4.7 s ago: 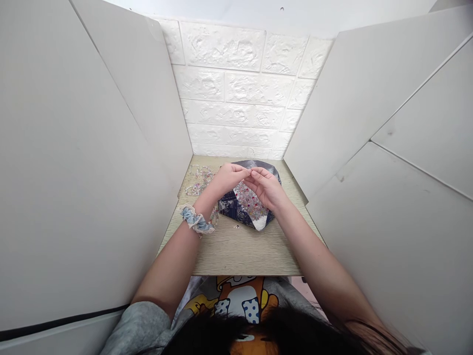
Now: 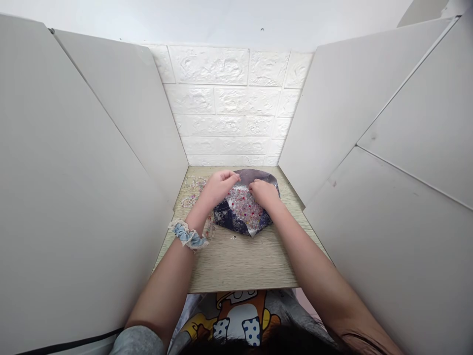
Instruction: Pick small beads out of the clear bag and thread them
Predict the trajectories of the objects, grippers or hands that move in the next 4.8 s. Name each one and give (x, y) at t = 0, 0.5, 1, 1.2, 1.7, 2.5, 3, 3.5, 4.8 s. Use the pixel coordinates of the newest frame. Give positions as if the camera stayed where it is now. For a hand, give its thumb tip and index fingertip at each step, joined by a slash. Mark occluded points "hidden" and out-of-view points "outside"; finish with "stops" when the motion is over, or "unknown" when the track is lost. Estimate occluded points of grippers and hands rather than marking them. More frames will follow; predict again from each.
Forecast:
left hand: (240, 176)/(240, 183) (236, 181)/(237, 187) (243, 182)/(242, 190) (243, 182)/(244, 189) (246, 180)/(246, 188) (246, 179)/(241, 192) (244, 184)/(240, 195) (247, 180)/(245, 186) (235, 178)/(234, 183)
right hand: (252, 189)/(253, 194) (249, 179)/(247, 181) (246, 178)/(245, 181) (245, 179)/(244, 180) (247, 179)/(246, 179) (244, 180)/(243, 182) (245, 186)/(244, 191) (247, 182)/(243, 185) (240, 194)/(239, 198)

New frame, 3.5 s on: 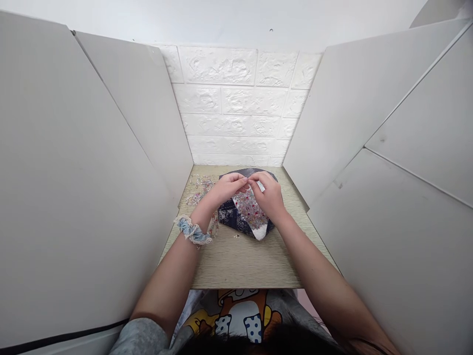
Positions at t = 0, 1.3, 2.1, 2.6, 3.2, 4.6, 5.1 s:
left hand: (251, 179)/(249, 186) (240, 177)/(238, 182) (250, 175)/(248, 181) stops
right hand: (252, 181)/(248, 184) (243, 194)/(242, 197) (255, 175)/(254, 175) (253, 179)/(254, 177) (253, 179)/(253, 177) (254, 179)/(248, 182) (256, 179)/(251, 182)

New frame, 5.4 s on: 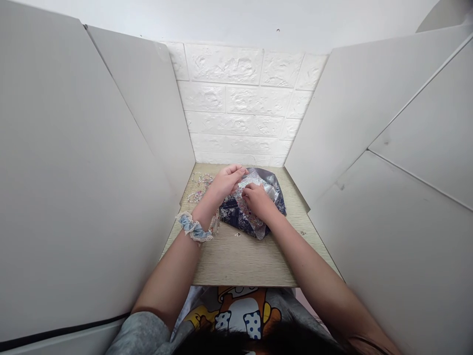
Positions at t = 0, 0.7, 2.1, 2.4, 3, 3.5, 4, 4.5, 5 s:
left hand: (249, 169)/(247, 176) (247, 173)/(248, 179) (253, 178)/(249, 186) (253, 175)/(252, 185) (256, 176)/(256, 183) (240, 168)/(239, 175) (242, 169)/(241, 176) (250, 173)/(246, 181) (256, 178)/(254, 185)
right hand: (246, 196)/(243, 199) (245, 194)/(242, 197) (251, 180)/(252, 178) (254, 178)/(251, 180) (257, 175)/(253, 178) (239, 195)/(235, 196) (238, 196)/(234, 198) (248, 180)/(245, 182) (257, 176)/(256, 175)

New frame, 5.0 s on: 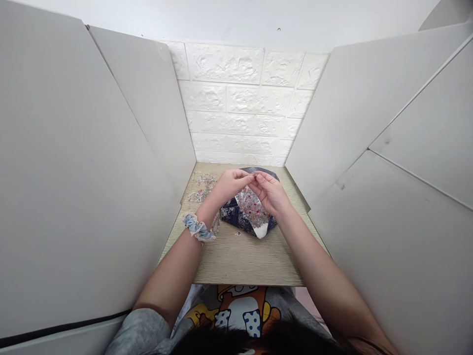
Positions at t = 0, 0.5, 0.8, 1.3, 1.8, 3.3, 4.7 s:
left hand: (257, 177)/(254, 184) (256, 177)/(251, 185) (256, 178)/(250, 186) (256, 177)/(256, 186) (257, 175)/(259, 182) (244, 172)/(244, 177) (252, 180)/(250, 185)
right hand: (257, 175)/(256, 174) (257, 176)/(257, 174) (255, 177)/(256, 175) (253, 182)/(256, 182) (255, 180)/(253, 181) (251, 202)/(248, 205) (255, 180)/(253, 179)

